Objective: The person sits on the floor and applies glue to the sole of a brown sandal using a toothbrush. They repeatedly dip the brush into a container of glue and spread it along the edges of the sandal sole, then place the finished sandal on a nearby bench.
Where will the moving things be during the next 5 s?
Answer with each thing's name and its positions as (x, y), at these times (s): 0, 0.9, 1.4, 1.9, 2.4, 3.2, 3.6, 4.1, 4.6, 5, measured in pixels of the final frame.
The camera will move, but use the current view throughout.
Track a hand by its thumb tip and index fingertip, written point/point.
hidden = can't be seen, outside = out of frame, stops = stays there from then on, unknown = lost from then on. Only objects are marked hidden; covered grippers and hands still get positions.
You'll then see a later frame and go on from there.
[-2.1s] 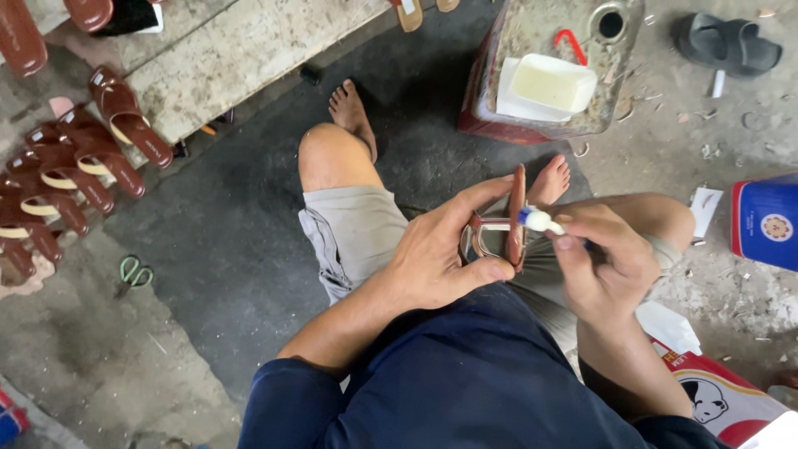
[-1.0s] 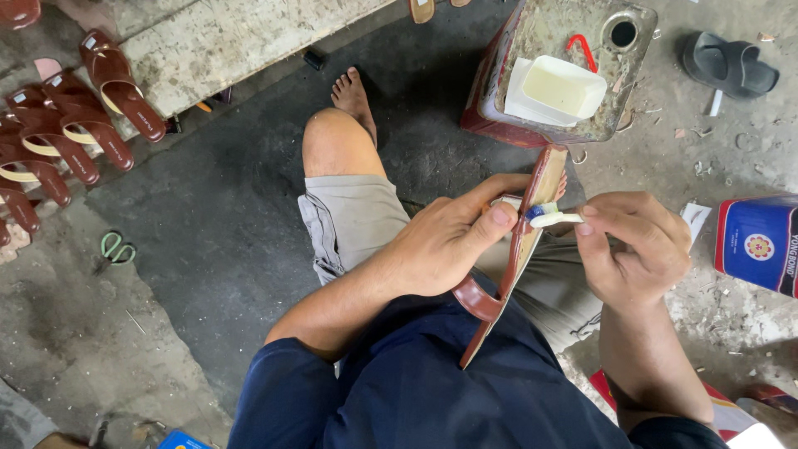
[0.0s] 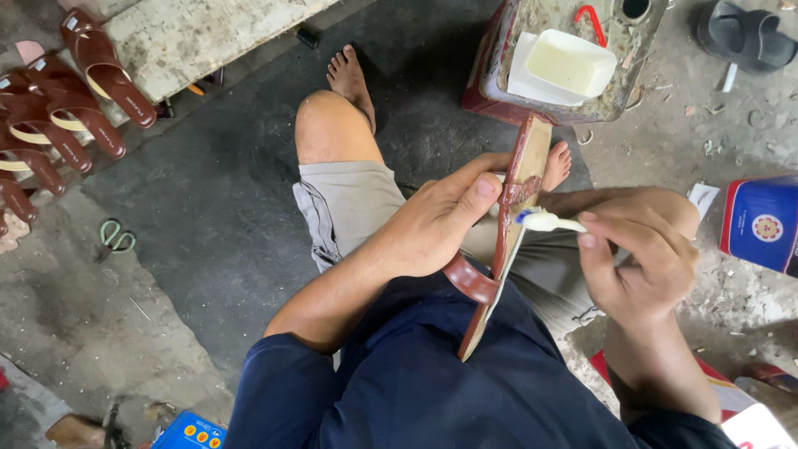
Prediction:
brown sandal with tan sole: (509, 236) (509, 236) (494, 232) (555, 145) (588, 138) (460, 170) (454, 150) (508, 177) (511, 158) (501, 141)
white and blue toothbrush: (574, 226) (548, 236) (542, 234) (595, 213) (574, 211) (611, 155) (628, 131) (564, 160) (541, 201) (535, 224)
left hand: (491, 179)/(519, 160) (488, 172)/(527, 168) (458, 154)/(515, 178) (520, 218)/(489, 129) (541, 222)/(532, 175) (430, 161)/(469, 182) (423, 148)/(467, 167) (471, 185)/(496, 222) (473, 181)/(502, 211) (464, 175)/(499, 201)
right hand: (584, 220)/(593, 217) (561, 228)/(569, 227) (562, 237)/(568, 227) (547, 248)/(526, 216) (525, 239)/(520, 207) (593, 77)/(587, 66) (634, 136)/(634, 125) (571, 178)/(577, 165) (548, 205)/(556, 197) (549, 219)/(554, 214)

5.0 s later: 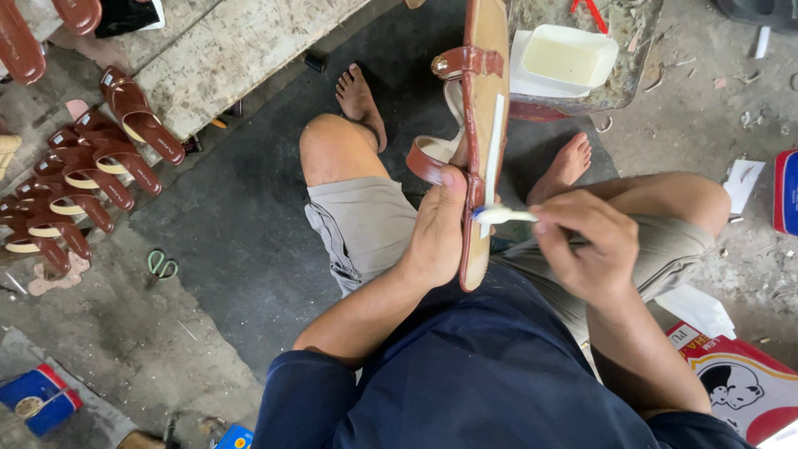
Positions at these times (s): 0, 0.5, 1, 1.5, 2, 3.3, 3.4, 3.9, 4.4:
brown sandal with tan sole: (483, 137) (460, 119) (459, 131) (486, 146) (498, 157) (485, 155) (484, 154) (491, 174) (517, 208)
white and blue toothbrush: (527, 217) (519, 223) (518, 230) (538, 269) (579, 111) (522, 221) (522, 229) (531, 237) (567, 158)
left hand: (447, 175)/(491, 197) (433, 180)/(463, 132) (425, 168)/(486, 179) (466, 161)/(491, 138) (504, 192)/(476, 130) (482, 196)/(476, 188) (482, 196)/(476, 185) (493, 210)/(480, 164) (500, 239)/(514, 172)
right hand: (542, 211)/(545, 205) (534, 230)/(534, 218) (527, 232)/(531, 226) (528, 219)/(554, 218) (584, 135)/(597, 114) (530, 226)/(525, 214) (530, 233)/(528, 223) (537, 237)/(538, 230) (578, 175)/(580, 160)

